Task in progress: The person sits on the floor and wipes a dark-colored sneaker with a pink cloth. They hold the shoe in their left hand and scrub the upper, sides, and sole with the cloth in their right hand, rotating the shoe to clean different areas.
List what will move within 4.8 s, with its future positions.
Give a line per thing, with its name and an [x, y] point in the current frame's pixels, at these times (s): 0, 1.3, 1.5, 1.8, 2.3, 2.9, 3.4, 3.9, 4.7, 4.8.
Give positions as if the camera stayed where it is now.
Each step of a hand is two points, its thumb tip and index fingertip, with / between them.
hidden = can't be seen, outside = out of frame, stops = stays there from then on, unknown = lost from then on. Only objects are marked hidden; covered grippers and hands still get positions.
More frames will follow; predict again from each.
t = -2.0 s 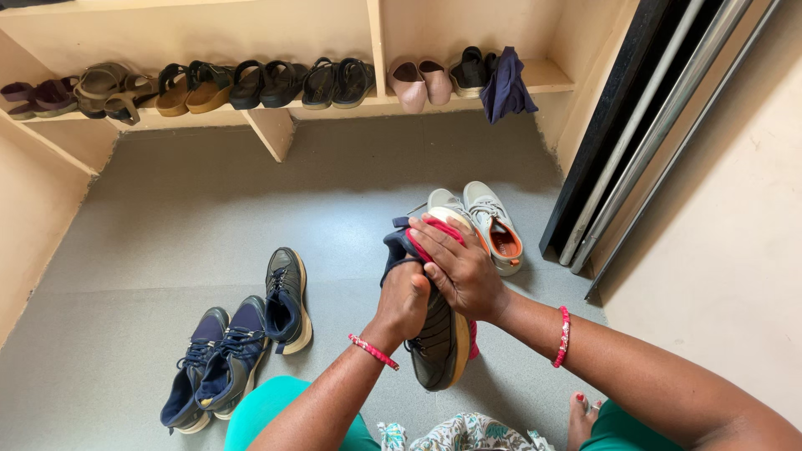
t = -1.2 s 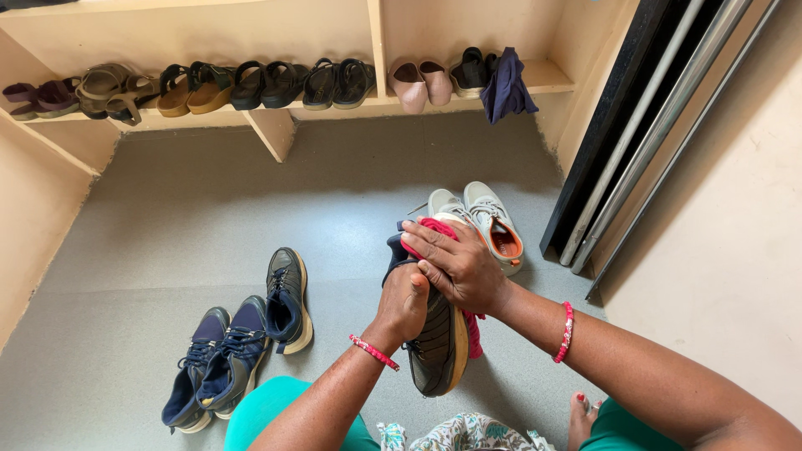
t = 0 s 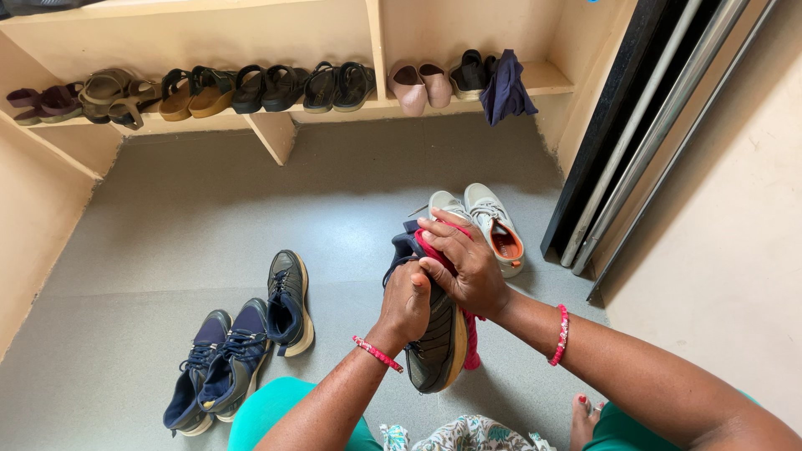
dark sneaker with tan sole: [437, 317] [437, 318] [437, 316] [435, 318] [427, 308] [405, 278] [404, 270] [427, 305] [425, 295] [426, 293]
pink cloth: [437, 247] [432, 246] [434, 250] [425, 246] [422, 252] [420, 271] [424, 269] [418, 244] [459, 327] [460, 323]
left hand: [418, 280]/[426, 287] [418, 276]/[425, 281] [416, 273]/[423, 282] [419, 276]/[421, 284] [373, 257]/[418, 242] [341, 247]/[396, 229] [333, 245]/[394, 236] [412, 251]/[425, 271] [461, 309]/[435, 302] [456, 300]/[432, 293]
right hand: [421, 265]/[424, 240] [421, 263]/[422, 228] [418, 264]/[428, 238] [419, 267]/[413, 237] [413, 295]/[418, 227] [397, 339]/[391, 275] [411, 340]/[393, 293] [417, 281]/[414, 220] [421, 268]/[414, 231] [425, 265]/[417, 224]

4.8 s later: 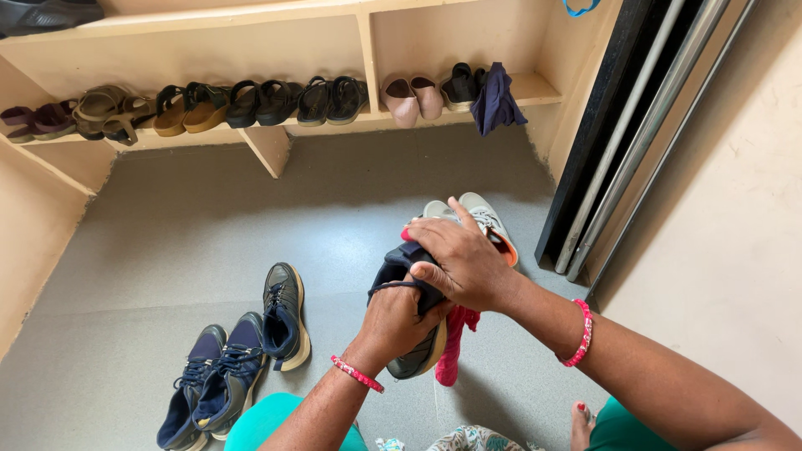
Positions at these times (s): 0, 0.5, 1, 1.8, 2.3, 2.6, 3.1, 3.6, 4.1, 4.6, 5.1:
dark sneaker with tan sole: [421, 302] [415, 291] [420, 299] [417, 294] [407, 287] [410, 295] [414, 291] [410, 286] [404, 285] [404, 296] [410, 296]
pink cloth: [454, 331] [441, 295] [457, 325] [449, 338] [438, 329] [439, 328] [452, 329] [447, 326] [443, 340] [441, 326] [453, 332]
left hand: [450, 308]/[427, 301] [440, 288]/[424, 289] [447, 313]/[429, 290] [437, 311]/[426, 289] [426, 288]/[417, 287] [435, 308]/[415, 291] [438, 312]/[427, 297] [431, 296]/[414, 280] [422, 286]/[412, 287] [429, 304]/[412, 289] [435, 308]/[421, 295]
right hand: [417, 274]/[409, 234] [432, 317]/[419, 236] [430, 276]/[417, 241] [432, 299]/[426, 235] [427, 334]/[419, 249] [429, 302]/[414, 234] [439, 302]/[419, 241] [428, 301]/[424, 227] [422, 332]/[423, 242] [425, 289]/[415, 232] [428, 294]/[416, 241]

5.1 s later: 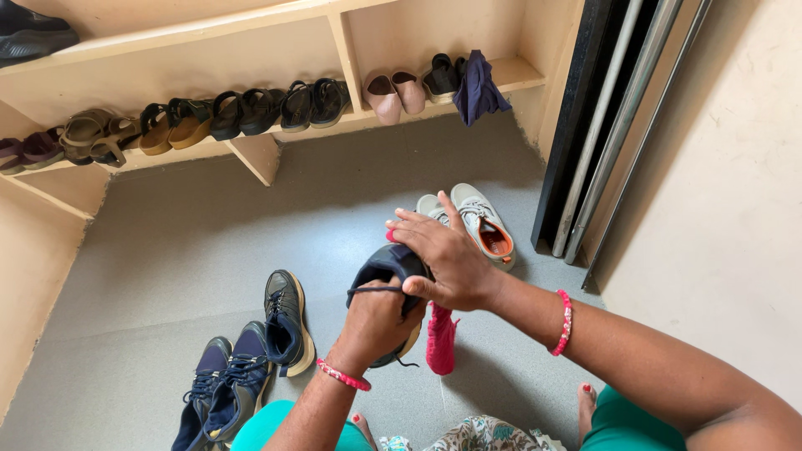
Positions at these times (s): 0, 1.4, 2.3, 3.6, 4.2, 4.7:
dark sneaker with tan sole: [399, 292] [401, 290] [403, 292] [416, 321] [388, 291] [373, 269]
pink cloth: [440, 326] [438, 335] [440, 335] [455, 312] [383, 247] [414, 274]
left hand: [424, 302]/[410, 290] [421, 300]/[410, 282] [423, 292]/[409, 289] [427, 294]/[415, 302] [356, 251]/[374, 251] [331, 239]/[353, 243]
right hand: [410, 290]/[398, 237] [414, 306]/[401, 232] [415, 306]/[415, 227] [415, 284]/[407, 232] [388, 336]/[389, 252] [419, 271]/[411, 268]

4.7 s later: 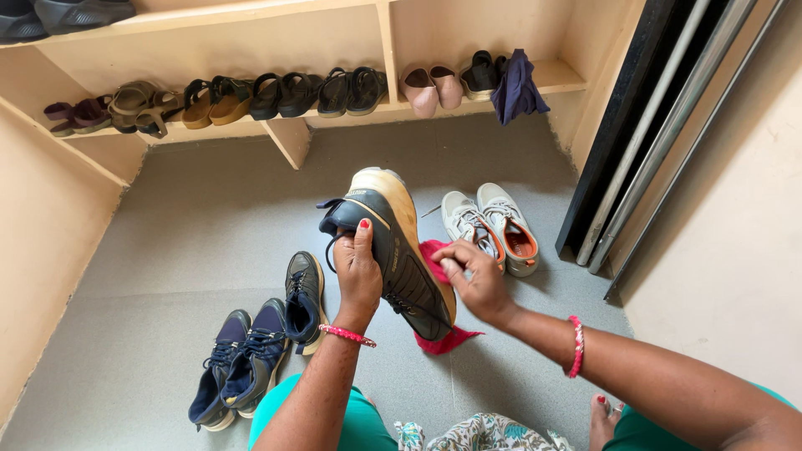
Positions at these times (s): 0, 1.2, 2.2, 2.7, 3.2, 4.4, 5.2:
dark sneaker with tan sole: [400, 257] [421, 257] [436, 260] [434, 264] [440, 263] [435, 263] [420, 254]
pink cloth: [439, 266] [521, 227] [453, 249] [445, 246] [450, 240] [454, 264] [449, 254]
left hand: [362, 223]/[382, 229] [361, 220]/[392, 212] [369, 234]/[406, 226] [375, 237]/[410, 229] [374, 235]/[410, 228] [372, 238]/[406, 232] [370, 233]/[404, 226]
right hand: [445, 263]/[436, 260] [534, 202]/[523, 192] [467, 271]/[450, 248] [457, 266]/[437, 243] [464, 263]/[445, 234] [462, 274]/[445, 253] [439, 284]/[420, 263]

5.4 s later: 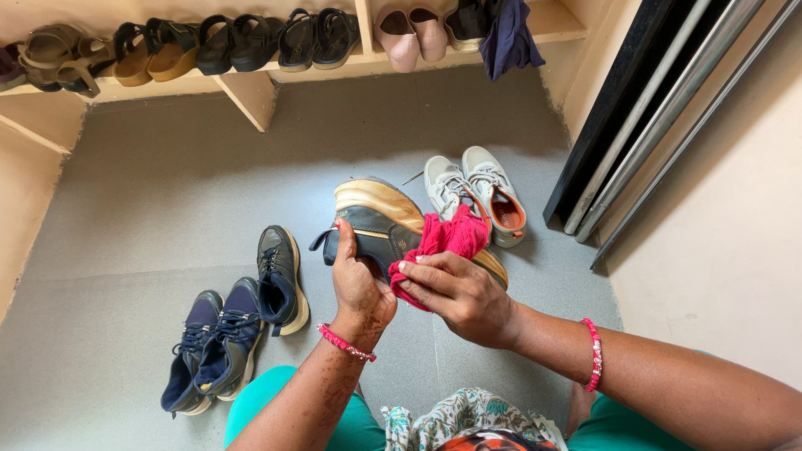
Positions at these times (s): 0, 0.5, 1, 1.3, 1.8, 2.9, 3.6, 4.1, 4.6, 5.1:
dark sneaker with tan sole: [403, 246] [400, 242] [418, 256] [416, 257] [421, 258] [426, 262] [421, 259] [418, 252] [415, 257] [411, 244]
left hand: [335, 222]/[374, 207] [327, 219]/[367, 204] [360, 226]/[401, 217] [354, 227]/[396, 218] [366, 225]/[409, 218] [364, 227]/[403, 218] [360, 227]/[400, 219] [357, 223]/[400, 216] [362, 227]/[403, 220] [342, 219]/[384, 208]
right hand: [420, 298]/[404, 282] [436, 319]/[418, 306] [443, 268]/[423, 239] [444, 278]/[425, 248] [448, 268]/[430, 238] [442, 275]/[426, 245] [442, 276]/[421, 245] [445, 270]/[438, 242] [437, 276]/[419, 248] [430, 314]/[416, 300]

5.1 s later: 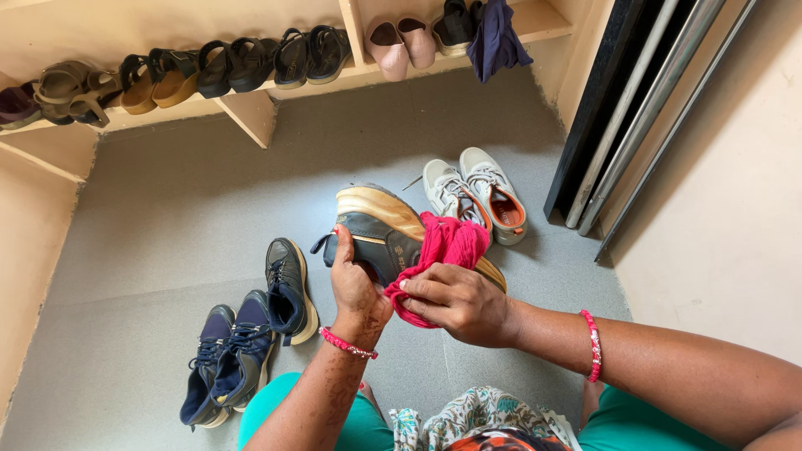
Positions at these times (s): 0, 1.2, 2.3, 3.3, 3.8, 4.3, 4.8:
dark sneaker with tan sole: [403, 246] [405, 248] [413, 260] [405, 257] [415, 275] [397, 279] [400, 288]
pink cloth: [441, 257] [429, 247] [421, 254] [430, 253] [452, 277] [430, 294] [410, 282]
left hand: [335, 226]/[375, 212] [338, 229]/[382, 215] [349, 233]/[393, 222] [329, 237]/[373, 219] [327, 250]/[375, 229] [323, 257]/[372, 237] [321, 259]/[367, 237]
right hand: [425, 313]/[410, 300] [433, 273]/[417, 244] [432, 272]/[411, 245] [438, 283]/[403, 253] [465, 292]/[452, 273] [437, 316]/[404, 296] [414, 307]/[378, 276]

